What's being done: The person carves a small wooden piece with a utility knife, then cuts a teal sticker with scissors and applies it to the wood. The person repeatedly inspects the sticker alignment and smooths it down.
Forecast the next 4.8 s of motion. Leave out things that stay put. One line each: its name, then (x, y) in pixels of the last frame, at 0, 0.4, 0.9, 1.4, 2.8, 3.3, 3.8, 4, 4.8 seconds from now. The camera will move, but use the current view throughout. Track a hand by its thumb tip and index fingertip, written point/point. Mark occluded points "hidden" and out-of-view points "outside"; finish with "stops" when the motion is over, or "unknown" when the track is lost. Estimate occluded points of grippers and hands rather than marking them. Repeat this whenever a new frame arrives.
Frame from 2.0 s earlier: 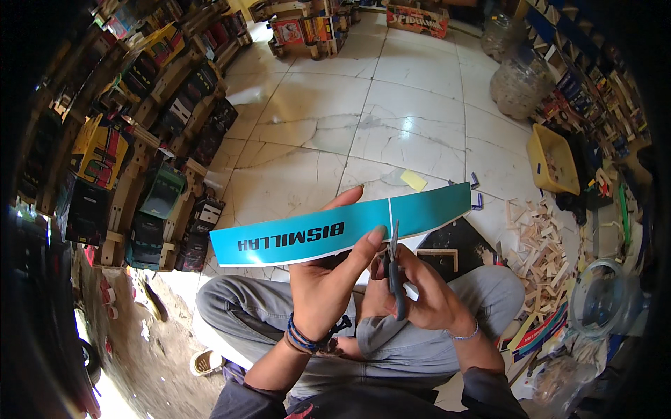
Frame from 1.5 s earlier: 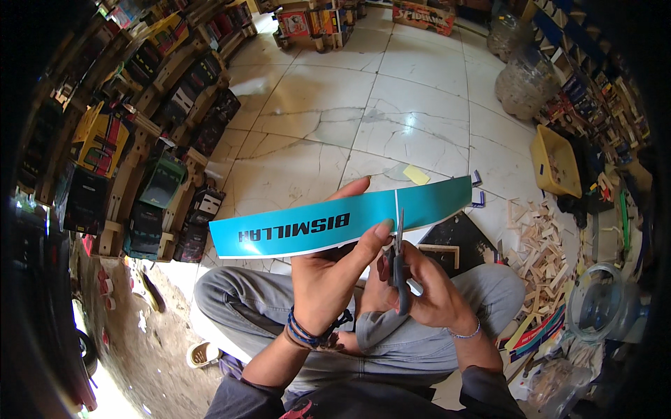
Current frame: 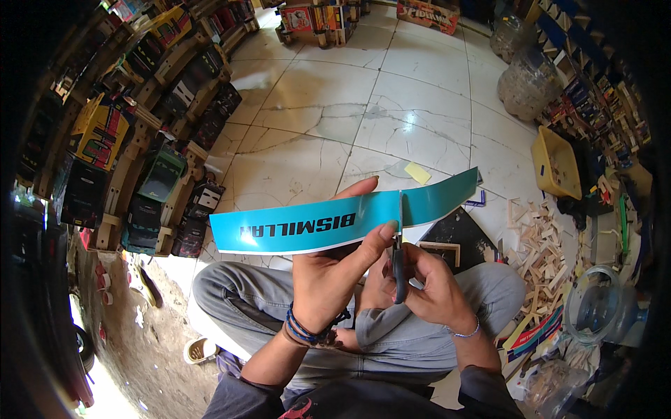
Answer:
teal BISMILLAH sticker: (309, 224) (311, 228) (312, 233) (312, 215) (383, 229) (374, 255) (372, 248) (365, 251) (361, 254)
scissors: (398, 251) (401, 251) (403, 246) (493, 206) (477, 241) stops
plain teal sticker strip with yellow back: (441, 199) (445, 201) (368, 197) stops
left hand: (392, 233)/(368, 184) (393, 235)/(372, 187) (395, 241)/(373, 193) (369, 235)/(370, 213) (380, 224)/(376, 213) (375, 240)/(374, 226) (376, 231)/(378, 210) (375, 232)/(377, 207) (379, 237)/(383, 207)
right hand: (380, 285)/(385, 263) (381, 284)/(387, 261) (384, 275)/(390, 256) (491, 223)/(506, 219) (395, 234)/(395, 219) (395, 240)/(386, 237) (399, 226)/(387, 225) (398, 228)/(386, 227) (402, 235)/(392, 230)

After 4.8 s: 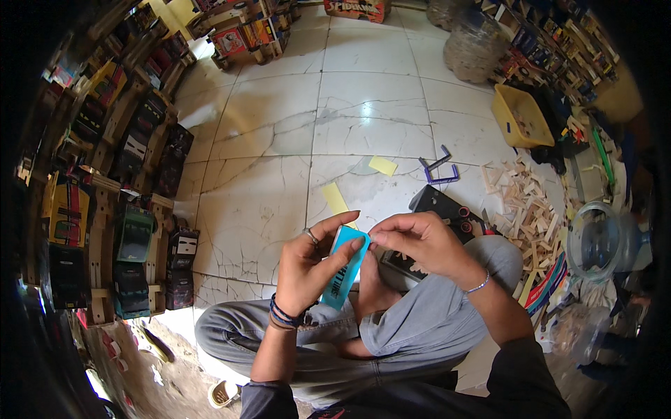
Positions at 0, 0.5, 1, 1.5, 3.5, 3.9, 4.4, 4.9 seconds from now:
teal BISMILLAH sticker: (343, 268) (343, 270) (343, 271) (342, 272) (261, 205) (201, 213) (278, 178) (368, 179)
yellow sticker backing paper: hidden hidden hidden hidden (342, 216) (369, 253) (335, 268) (335, 268)
left hand: (356, 247)/(353, 215) (355, 248)/(354, 216) (357, 249)/(356, 218) (352, 246)/(356, 226) (205, 221)/(204, 209) (138, 244)/(134, 231) (247, 205)/(247, 192) (313, 193)/(309, 180)
right hand: (380, 238)/(368, 235) (379, 239)/(370, 235) (377, 242)/(376, 237) (378, 240)/(374, 236) (390, 222)/(393, 217) (395, 228)/(401, 226) (367, 230)/(383, 210) (387, 213)/(401, 201)

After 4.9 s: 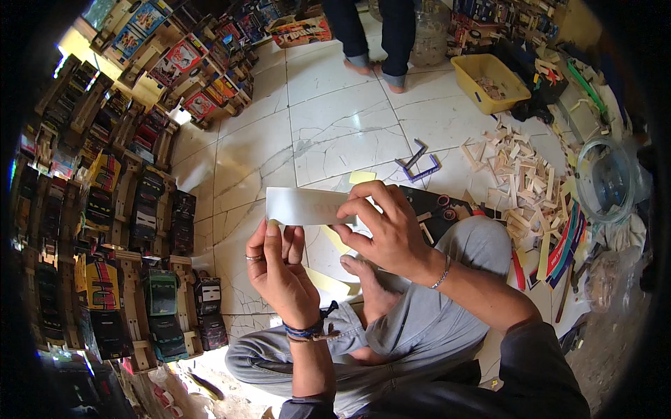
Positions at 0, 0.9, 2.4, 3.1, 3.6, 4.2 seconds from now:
teal BISMILLAH sticker: (312, 206) (422, 124) (361, 180) (304, 227) (305, 257) (204, 254)
small U-shaped wooden piece: (424, 230) (417, 229) (353, 218) (277, 257) (249, 274) (148, 303)
left hand: (268, 232)/(265, 222) (408, 242)/(406, 226) (365, 226)/(339, 206) (289, 253)/(278, 246) (280, 274)/(268, 256) (177, 296)/(153, 280)
right hand: (343, 229)/(348, 217) (438, 126)/(428, 122) (374, 192)/(373, 176) (353, 217)/(349, 190) (323, 242)/(324, 230) (216, 241)/(221, 236)

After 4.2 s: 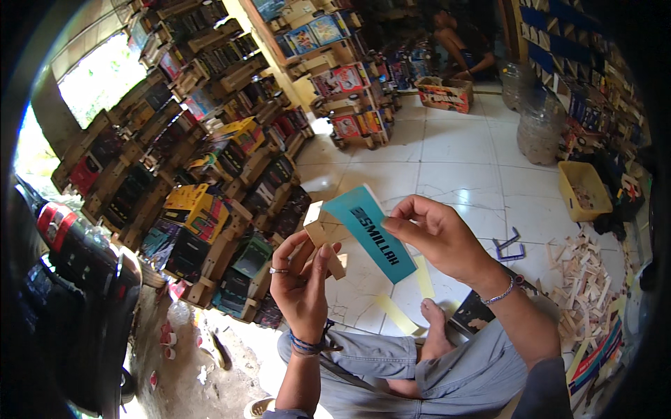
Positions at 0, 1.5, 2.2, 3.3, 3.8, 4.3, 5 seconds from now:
teal BISMILLAH sticker: (371, 233) (318, 257) (328, 261) (344, 261) (347, 247) (346, 233) (334, 224)
left hand: (322, 253)/(302, 233) (319, 300)/(235, 224) (330, 308)/(244, 225) (339, 301)/(255, 222) (327, 278)/(280, 222) (315, 224)/(320, 201) (308, 207)/(305, 195)
right hand: (390, 227)/(389, 227) (354, 262)/(356, 261) (360, 258)/(372, 257) (361, 252)/(376, 252) (363, 241)/(377, 241) (361, 230)/(379, 231) (352, 239)/(372, 221)

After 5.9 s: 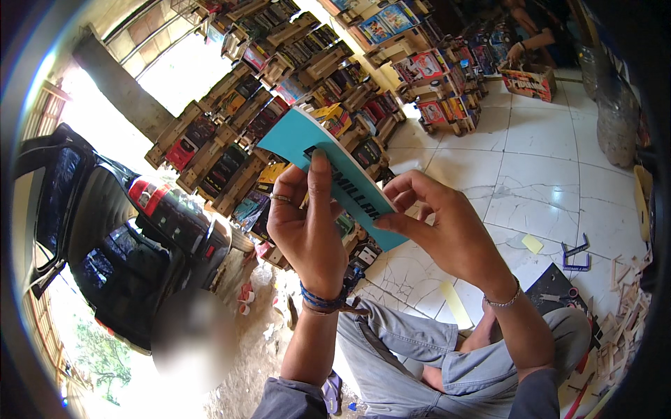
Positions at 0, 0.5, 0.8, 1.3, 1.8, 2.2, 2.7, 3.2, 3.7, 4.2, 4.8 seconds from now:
teal BISMILLAH sticker: (339, 180) (338, 179) (339, 178) (342, 174) (334, 170) (332, 168) (334, 166) (340, 163) (331, 157) (223, 170) (253, 173)
left hand: (315, 161)/(313, 164) (319, 161)/(316, 164) (319, 161)/(317, 164) (321, 158)/(321, 160) (313, 150)/(315, 156) (311, 145)/(311, 153) (315, 146)/(313, 148) (318, 146)/(318, 149) (316, 156)/(300, 152) (189, 165)/(176, 158) (229, 164)/(214, 166)
right hand: (383, 220)/(387, 201) (383, 218)/(381, 193) (385, 218)/(382, 195) (387, 216)/(384, 195) (387, 217)/(387, 188) (387, 217)/(387, 191) (388, 217)/(382, 193) (389, 218)/(382, 197) (384, 209)/(374, 183) (296, 217)/(278, 185) (329, 230)/(314, 199)

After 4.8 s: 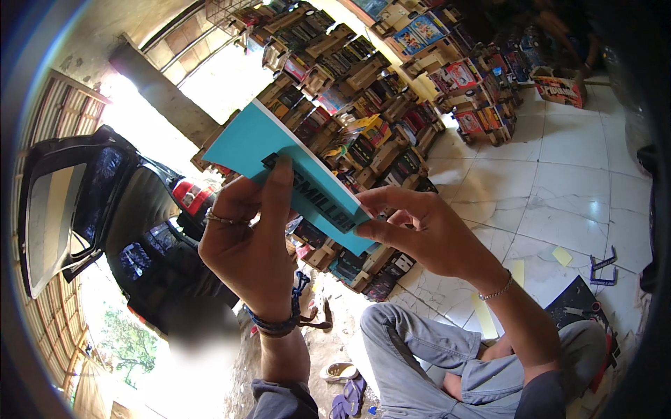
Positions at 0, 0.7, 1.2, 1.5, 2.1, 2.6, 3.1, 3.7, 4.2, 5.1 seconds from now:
teal BISMILLAH sticker: (297, 180) (334, 175) (351, 175) (368, 175) (385, 183) (391, 183) (397, 186) (397, 184) (395, 200) (468, 284)
left hand: (277, 172)/(264, 173) (320, 162)/(304, 163) (335, 163)/(324, 163) (348, 160)/(343, 161) (367, 170)/(358, 166) (400, 196)/(397, 186) (396, 191)/(397, 185) (387, 179)/(374, 167) (367, 177)/(366, 172) (455, 266)/(452, 262)
right hand: (360, 231)/(350, 204) (391, 232)/(381, 203) (397, 224)/(390, 202) (410, 219)/(401, 200) (415, 214)/(412, 202) (418, 216)/(415, 209) (423, 213)/(412, 211) (424, 210)/(417, 208) (425, 221)/(420, 216) (475, 308)/(481, 310)

